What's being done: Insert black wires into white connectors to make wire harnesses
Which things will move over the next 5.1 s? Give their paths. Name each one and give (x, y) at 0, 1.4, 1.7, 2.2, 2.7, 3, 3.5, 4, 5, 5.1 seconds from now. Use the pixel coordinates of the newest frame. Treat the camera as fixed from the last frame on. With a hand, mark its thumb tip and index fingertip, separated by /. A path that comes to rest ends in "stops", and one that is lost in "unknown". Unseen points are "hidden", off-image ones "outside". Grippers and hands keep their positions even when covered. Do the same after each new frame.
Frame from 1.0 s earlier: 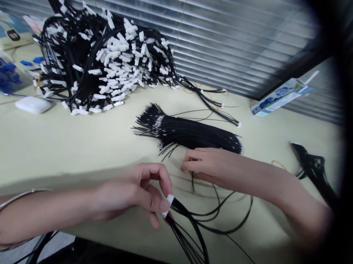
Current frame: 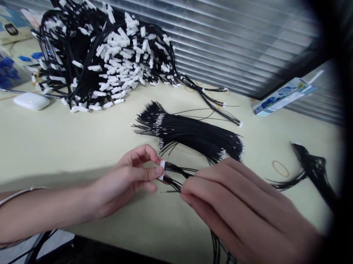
white connector with black wires: (163, 169) (163, 168) (162, 170) (165, 185) (165, 183) (162, 169) (162, 169) (163, 169) (161, 164) (160, 164)
single black wire: (175, 191) (173, 174) (169, 173) hidden hidden hidden hidden hidden hidden hidden
single black wire: hidden hidden hidden (178, 150) (172, 147) (184, 167) (175, 172) (173, 173) (186, 160) (192, 152)
left hand: (165, 170)/(155, 164) (164, 170)/(153, 163) (166, 170)/(153, 164) (171, 188)/(162, 178) (168, 183)/(160, 174) (163, 171)/(153, 164) (162, 170)/(151, 164) (163, 172)/(152, 165) (163, 165)/(150, 159) (163, 165)/(151, 159)
right hand: (201, 199)/(188, 196) (193, 184)/(183, 180) (182, 184)/(176, 174) (179, 152)/(173, 153) (181, 148)/(180, 148) (198, 169)/(191, 164) (193, 179)/(181, 177) (191, 185)/(180, 180) (191, 163)/(189, 160) (201, 150)/(196, 145)

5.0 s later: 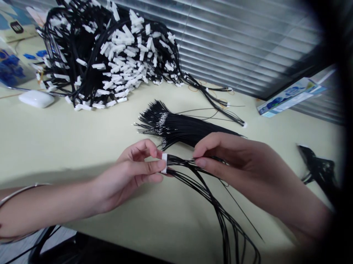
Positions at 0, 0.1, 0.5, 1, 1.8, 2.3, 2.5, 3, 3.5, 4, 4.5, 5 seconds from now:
white connector with black wires: (165, 164) (165, 163) (165, 164) (165, 164) (164, 164) (164, 163) (164, 163) (164, 163) (165, 164) (165, 169) (167, 175) (166, 174)
single black wire: (191, 160) (197, 152) (188, 160) (177, 169) (176, 168) (175, 167) (174, 166) (173, 167) (172, 168) (171, 172) hidden hidden
left hand: (167, 165)/(154, 159) (167, 165)/(155, 158) (166, 165)/(155, 159) (167, 166)/(154, 160) (166, 164)/(153, 158) (166, 163)/(154, 157) (166, 163)/(154, 157) (167, 164)/(154, 157) (167, 165)/(154, 159) (169, 171)/(156, 165) (171, 174)/(159, 170) (171, 174)/(158, 169)
right hand: (197, 163)/(194, 160) (207, 151)/(202, 145) unknown

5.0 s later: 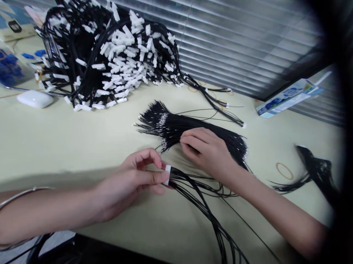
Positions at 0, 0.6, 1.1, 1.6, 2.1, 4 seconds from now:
white connector with black wires: (167, 175) (164, 164) (164, 165) (165, 167) (167, 169) (172, 176)
single black wire: (178, 143) (186, 171) (186, 175) (186, 179) (189, 182) hidden
left hand: (172, 175)/(159, 170) (166, 165)/(152, 160) (167, 166)/(153, 162) (167, 167)/(153, 164) (169, 171)/(155, 166) unknown
right hand: (186, 145)/(181, 143) (205, 181)/(205, 182) (198, 194)/(200, 181) (199, 193)/(201, 183) (200, 196)/(202, 187) (186, 184)/(188, 193)

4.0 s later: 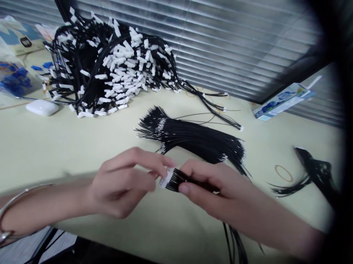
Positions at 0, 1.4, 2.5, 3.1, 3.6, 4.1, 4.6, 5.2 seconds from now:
white connector with black wires: (168, 177) (161, 164) (166, 178) (165, 178) (166, 181) (165, 179) stops
right hand: (181, 185)/(183, 193) (226, 178)/(206, 167) (192, 186)/(189, 186) (196, 177)/(192, 175) (190, 183)/(180, 183) (194, 189)/(180, 177) (185, 174)/(183, 177) (184, 174)/(180, 178)

